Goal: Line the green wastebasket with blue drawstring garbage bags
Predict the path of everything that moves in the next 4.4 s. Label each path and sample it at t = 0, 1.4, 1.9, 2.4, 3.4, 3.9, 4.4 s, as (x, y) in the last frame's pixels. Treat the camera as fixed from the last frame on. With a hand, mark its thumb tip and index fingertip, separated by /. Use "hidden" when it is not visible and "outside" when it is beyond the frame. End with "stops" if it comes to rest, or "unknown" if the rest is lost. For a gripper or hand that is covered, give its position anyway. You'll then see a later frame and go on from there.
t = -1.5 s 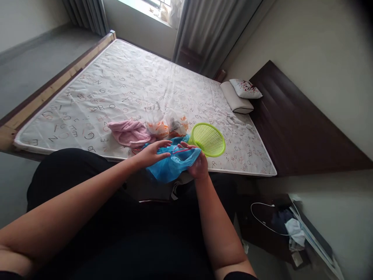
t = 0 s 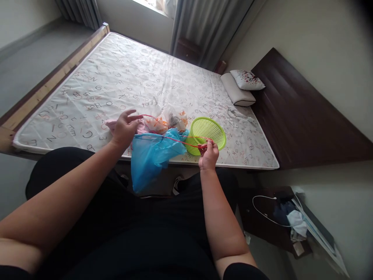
blue drawstring garbage bag: (150, 156) hidden (63, 120) (80, 131) stops
blue drawstring garbage bag: (180, 136) (163, 146) (165, 143) (166, 148) (169, 150) (170, 143) (160, 153)
right hand: (210, 139)/(208, 141) (164, 156)/(162, 155) (166, 154)/(162, 151) (173, 145)/(174, 137) (191, 139)/(189, 142) (192, 143)/(197, 133) (187, 149)/(190, 149)

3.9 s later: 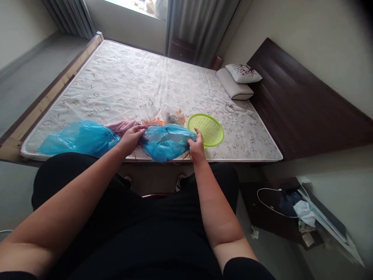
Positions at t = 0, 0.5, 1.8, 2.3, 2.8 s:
blue drawstring garbage bag: (167, 142) (158, 151) (202, 139) (198, 132) (173, 142)
green plastic wastebasket: (206, 131) (206, 131) (206, 131) (209, 132) (183, 136)
left hand: (148, 130)/(147, 129) (139, 148)/(139, 139) (208, 139)/(204, 139) (196, 125)/(194, 123) (164, 135)/(160, 131)
right hand: (188, 139)/(193, 129) (184, 146)/(187, 145) (222, 133)/(219, 131) (212, 137)/(213, 133) (191, 136)/(189, 136)

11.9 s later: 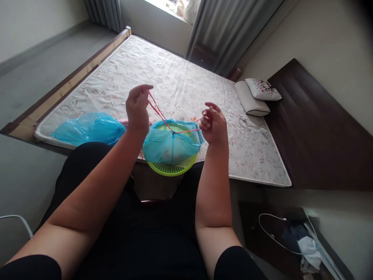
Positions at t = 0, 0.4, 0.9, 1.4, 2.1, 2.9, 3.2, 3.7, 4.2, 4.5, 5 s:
blue drawstring garbage bag: (173, 144) (180, 141) (182, 143) (181, 140) (175, 127) (184, 142) (183, 143) (183, 141) (175, 141) (174, 140) (178, 140)
left hand: (147, 89)/(151, 89) (187, 99)/(185, 110) (194, 113)/(189, 125) (186, 130)/(193, 125) (204, 141)/(199, 146) (194, 118)/(192, 128) (187, 113)/(186, 122) (184, 110)/(182, 121) (179, 126)/(180, 128) (176, 123)/(177, 125) (180, 119)/(181, 120)
right hand: (208, 106)/(206, 106) (187, 116)/(184, 100) (181, 116)/(188, 123) (198, 112)/(199, 111) (198, 106)/(192, 103) (200, 122)/(202, 126) (190, 130)/(193, 135) (192, 121)/(187, 111) (183, 127)/(183, 129) (179, 126)/(180, 127) (185, 110)/(177, 113)

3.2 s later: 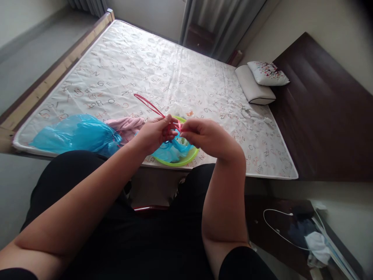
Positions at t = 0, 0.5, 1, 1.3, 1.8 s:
blue drawstring garbage bag: (173, 149) (173, 146) (164, 146) (163, 146) (168, 144)
left hand: (176, 112)/(176, 122) (171, 108)/(170, 122) (167, 128)/(170, 129) (163, 125)/(166, 126) (167, 120)/(170, 121)
right hand: (180, 134)/(184, 139) (180, 122)/(174, 109) (172, 129)/(173, 131) (166, 128)/(169, 129) (172, 108)/(166, 111)

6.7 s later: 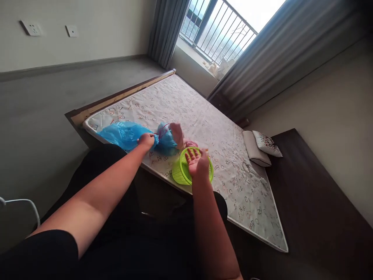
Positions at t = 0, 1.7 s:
blue drawstring garbage bag: (122, 135) (171, 171)
blue drawstring garbage bag: (166, 138) (192, 151)
left hand: (156, 135)/(156, 135) (179, 177)/(174, 172)
right hand: (200, 149)/(195, 146) (163, 194)/(158, 197)

